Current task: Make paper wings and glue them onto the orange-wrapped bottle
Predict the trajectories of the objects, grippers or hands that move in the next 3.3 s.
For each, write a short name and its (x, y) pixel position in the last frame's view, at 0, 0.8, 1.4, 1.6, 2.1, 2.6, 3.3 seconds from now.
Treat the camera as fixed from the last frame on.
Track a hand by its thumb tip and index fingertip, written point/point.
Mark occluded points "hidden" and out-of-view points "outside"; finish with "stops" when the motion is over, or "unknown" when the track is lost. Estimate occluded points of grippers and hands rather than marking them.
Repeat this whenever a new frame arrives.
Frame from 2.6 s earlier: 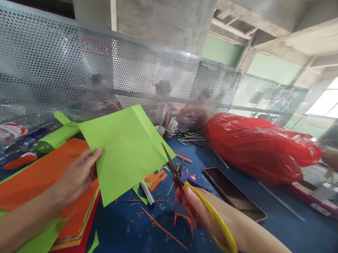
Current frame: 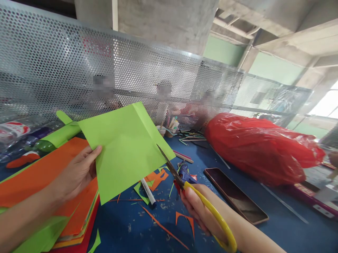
lime green paper sheet: (125, 148) (125, 149) (129, 154) (130, 155) (132, 157) stops
right hand: (181, 184)/(189, 206) (179, 184)/(187, 217) (185, 190)/(176, 215) (185, 189)/(175, 213) (185, 187)/(175, 212) (182, 186)/(180, 209) (184, 186)/(181, 206)

